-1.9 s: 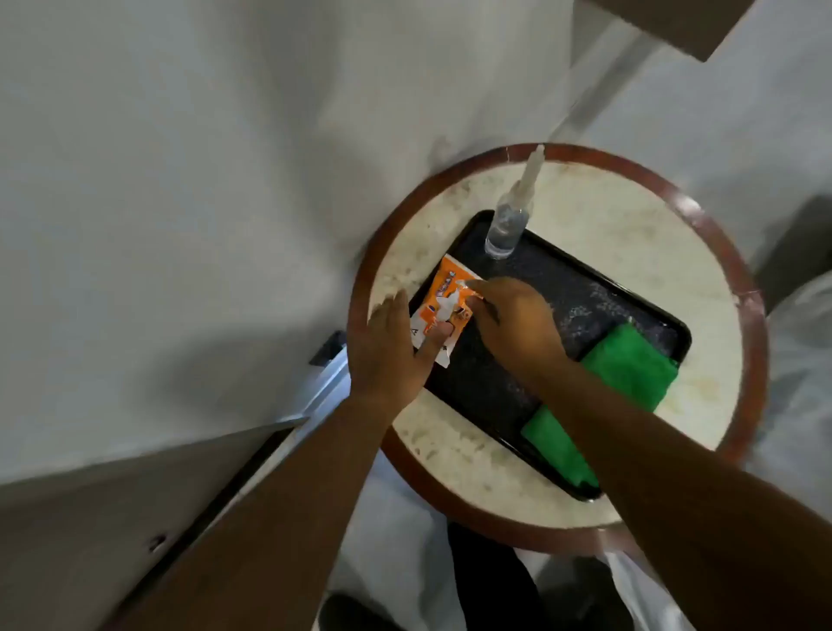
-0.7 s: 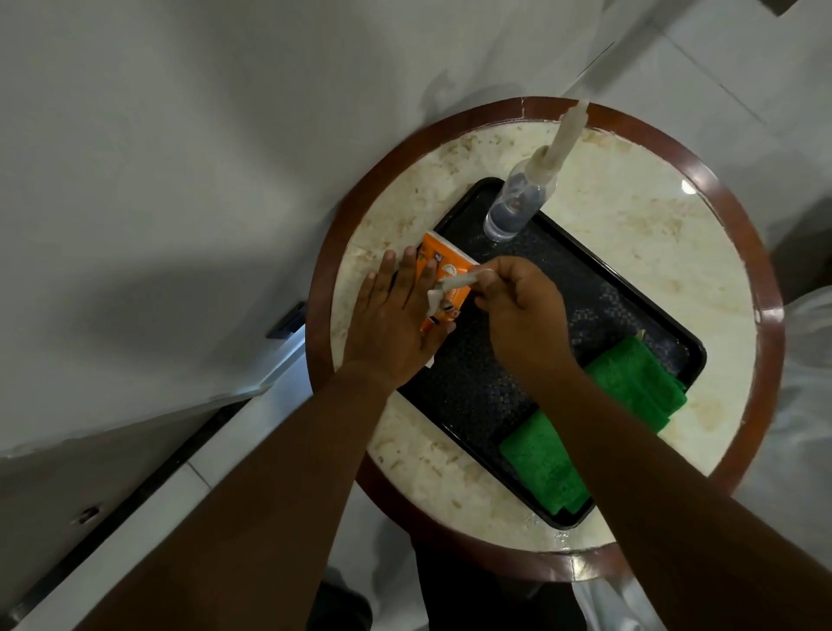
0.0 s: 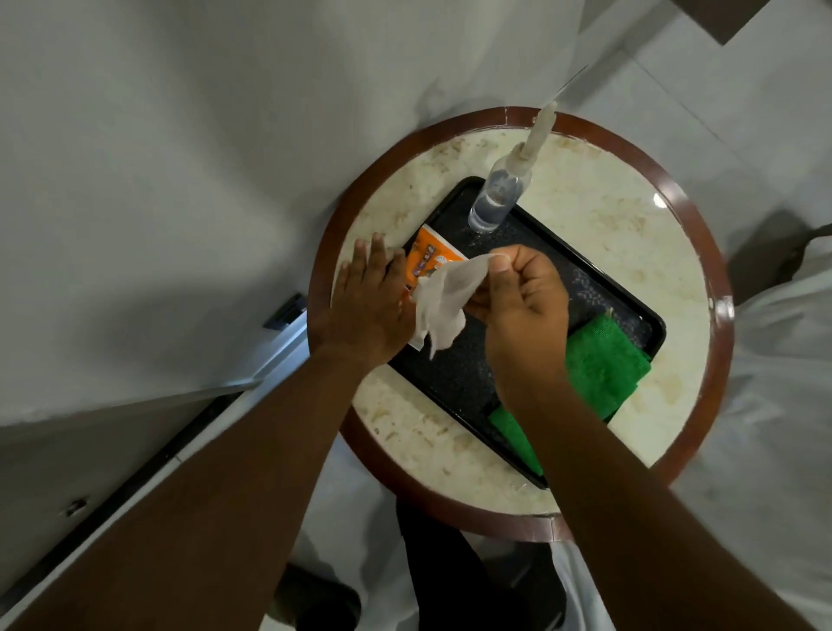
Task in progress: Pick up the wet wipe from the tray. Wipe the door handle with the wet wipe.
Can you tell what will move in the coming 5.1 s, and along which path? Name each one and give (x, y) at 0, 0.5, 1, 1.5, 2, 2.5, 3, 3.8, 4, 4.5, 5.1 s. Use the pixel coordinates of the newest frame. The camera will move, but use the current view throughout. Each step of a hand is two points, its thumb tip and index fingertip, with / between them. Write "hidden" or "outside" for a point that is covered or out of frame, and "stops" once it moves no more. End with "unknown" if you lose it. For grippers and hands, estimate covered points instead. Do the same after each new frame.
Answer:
white wet wipe: (445, 298) (157, 574) hidden hidden hidden hidden hidden hidden hidden hidden hidden
left hand: (416, 293)/(399, 241) (101, 537)/(107, 586) unknown
right hand: (498, 255)/(479, 266) (135, 401)/(118, 420) unknown

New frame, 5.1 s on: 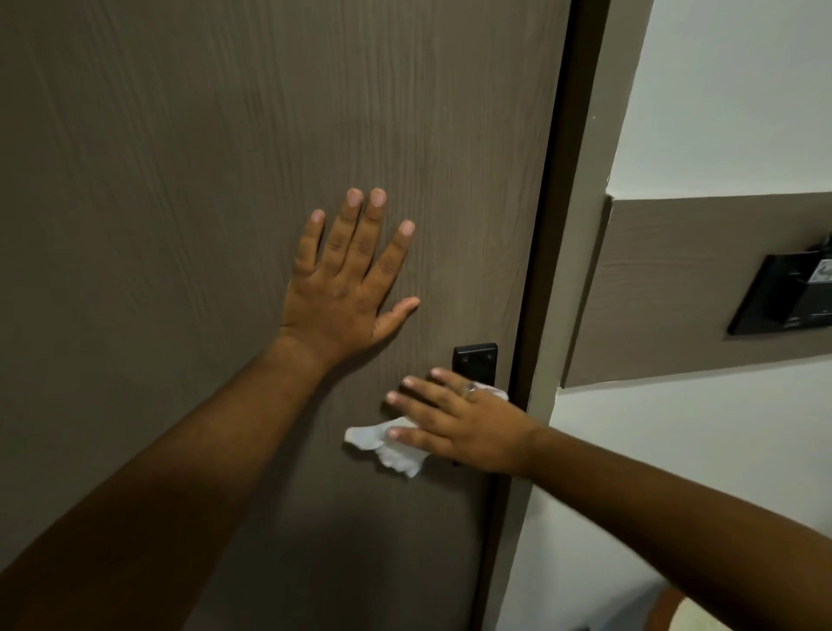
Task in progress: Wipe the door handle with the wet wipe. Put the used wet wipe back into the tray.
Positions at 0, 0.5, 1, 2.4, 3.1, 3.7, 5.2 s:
white wet wipe: (397, 445) (485, 381) (373, 443) (450, 427) (436, 458) (439, 501) outside
left hand: (415, 289)/(396, 214) (415, 287)/(396, 214) (413, 286)/(394, 211) (413, 287)/(396, 213) (413, 288)/(396, 215) (454, 411)/(444, 385) outside
right hand: (452, 438)/(389, 410) (464, 434)/(500, 388) (341, 478)/(340, 462) (497, 489)/(454, 428) (454, 459)/(448, 422) (451, 479)/(446, 465) outside

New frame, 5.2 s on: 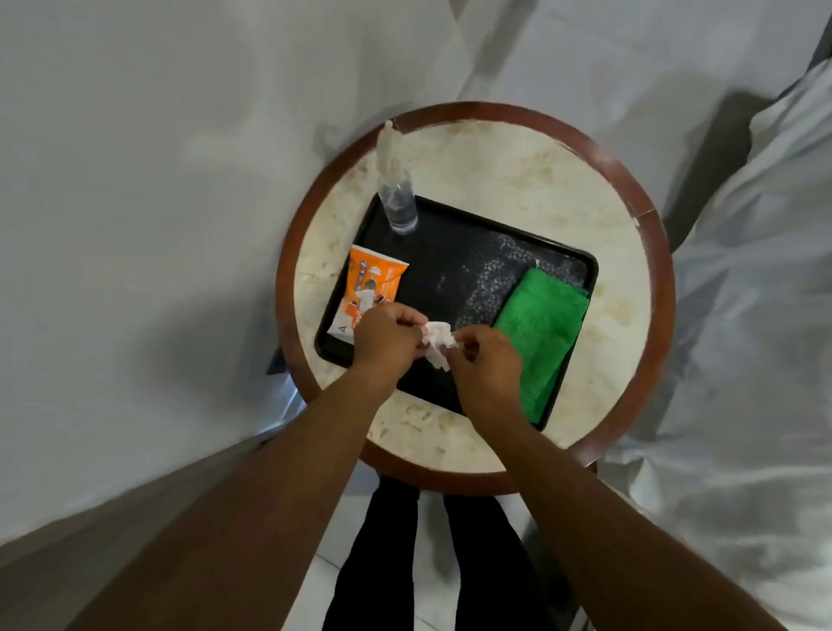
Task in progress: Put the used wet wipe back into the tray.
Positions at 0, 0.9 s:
white wet wipe: (438, 343) (398, 361)
left hand: (420, 326)/(428, 321) (242, 518)/(246, 509)
right hand: (448, 344)/(453, 342) (340, 452)/(352, 420)

